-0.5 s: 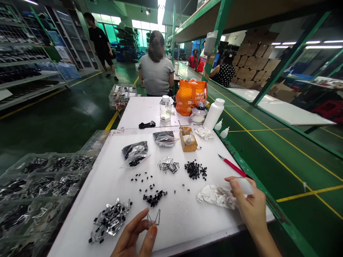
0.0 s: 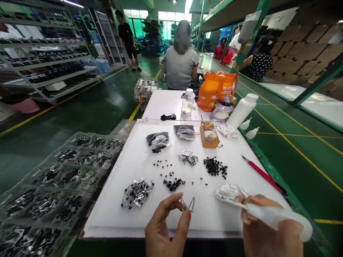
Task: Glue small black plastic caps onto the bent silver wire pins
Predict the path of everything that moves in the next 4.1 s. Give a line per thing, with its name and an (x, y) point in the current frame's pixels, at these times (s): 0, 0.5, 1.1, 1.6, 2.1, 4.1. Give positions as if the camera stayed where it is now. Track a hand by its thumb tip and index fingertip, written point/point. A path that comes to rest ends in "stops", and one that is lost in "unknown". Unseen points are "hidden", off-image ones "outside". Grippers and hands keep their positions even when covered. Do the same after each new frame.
small translucent glue bottle with long nozzle: (276, 218) (267, 238) (273, 235) (271, 233) (273, 233) (281, 193)
bent silver wire pin: (188, 206) (197, 212) (202, 214) (202, 213) (202, 213) (189, 201)
left hand: (187, 206)/(180, 196) (198, 214)/(191, 201) (201, 215)/(197, 204) (201, 215)/(198, 203) (201, 215)/(198, 203) (190, 198)/(183, 192)
right hand: (293, 216)/(255, 202) (295, 256)/(240, 221) (294, 247)/(248, 221) (279, 239)/(243, 219) (294, 241)/(249, 220) (274, 184)/(262, 190)

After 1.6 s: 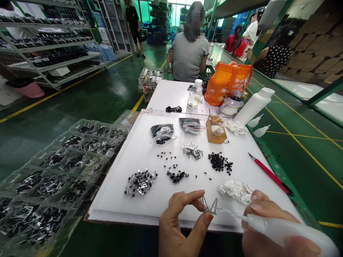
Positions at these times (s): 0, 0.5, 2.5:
small translucent glue bottle with long nozzle: (286, 233) (288, 234) (291, 193)
bent silver wire pin: (209, 207) (209, 206) (194, 194)
left hand: (208, 208)/(205, 196) (208, 208)/(205, 196) (195, 191)/(187, 184)
right hand: (298, 241)/(252, 216) (315, 245)/(259, 217) (284, 183)/(268, 188)

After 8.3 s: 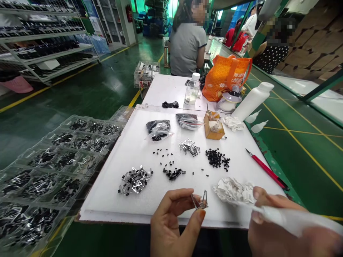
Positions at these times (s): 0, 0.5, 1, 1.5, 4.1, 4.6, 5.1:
small translucent glue bottle with long nozzle: (295, 222) (277, 214) (259, 206) (243, 198) (240, 214) (241, 212) (237, 203)
bent silver wire pin: (200, 202) (161, 190) (162, 187) (178, 188) hidden hidden hidden
small black plastic cap: hidden hidden hidden hidden (214, 207) (214, 205) (202, 201)
left hand: (205, 204)/(193, 196) (162, 186)/(155, 179) (163, 185)/(157, 176) (180, 186)/(174, 175) unknown
right hand: (308, 223)/(269, 203) (193, 172)/(189, 168) (189, 168)/(189, 170) (233, 190)/(225, 187) (211, 203)/(216, 210) (212, 201)/(217, 206) (220, 190)/(220, 184)

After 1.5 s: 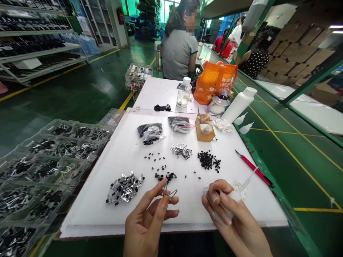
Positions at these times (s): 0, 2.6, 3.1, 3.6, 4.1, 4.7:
small translucent glue bottle with long nozzle: (232, 201) (230, 217) (230, 215) (226, 205) (217, 127) (219, 125)
bent silver wire pin: (169, 195) hidden hidden hidden (184, 213) (170, 203)
small black plastic cap: hidden (205, 211) (205, 209) (193, 206) (179, 203) (167, 196)
right hand: (222, 193)/(215, 190) (202, 208)/(207, 214) (203, 206)/(208, 210) (211, 194)/(211, 187) (201, 126)/(203, 127) (205, 121)/(207, 121)

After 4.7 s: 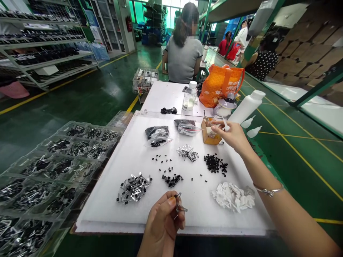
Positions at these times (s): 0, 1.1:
small translucent glue bottle with long nozzle: (226, 128) (248, 197)
bent silver wire pin: (180, 203) (189, 199)
small black plastic cap: (176, 196) (185, 194)
thin metal needle tool: (213, 124) (208, 186)
left hand: (183, 194)/(175, 201) (187, 190)/(185, 196)
right hand: (212, 124)/(214, 124) (229, 181)/(225, 182)

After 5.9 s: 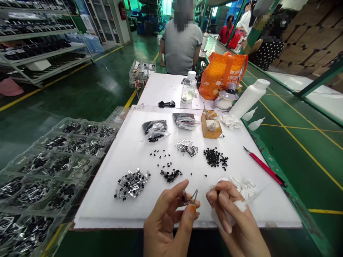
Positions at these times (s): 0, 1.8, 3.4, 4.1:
small translucent glue bottle with long nozzle: (236, 208) (232, 218) (267, 195) hidden
bent silver wire pin: (190, 199) hidden (186, 200) (183, 198)
small black plastic cap: (185, 201) hidden (178, 203) (175, 201)
small black plastic cap: (218, 193) (207, 203) (193, 199) (191, 197)
left hand: (197, 201)/(187, 184) (198, 208)/(205, 194) (186, 198)/(181, 188) (184, 200)/(177, 185)
right hand: (220, 193)/(215, 189) (206, 202)/(213, 195) (271, 175)/(252, 186) unknown

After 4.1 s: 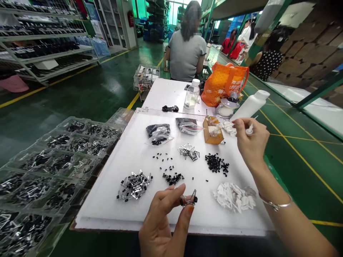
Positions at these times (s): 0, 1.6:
bent silver wire pin: (189, 199) (204, 205)
small black plastic cap: (181, 202) (196, 207)
small black plastic cap: (196, 199) (211, 205)
left hand: (189, 201)/(183, 187) (206, 202)/(195, 186)

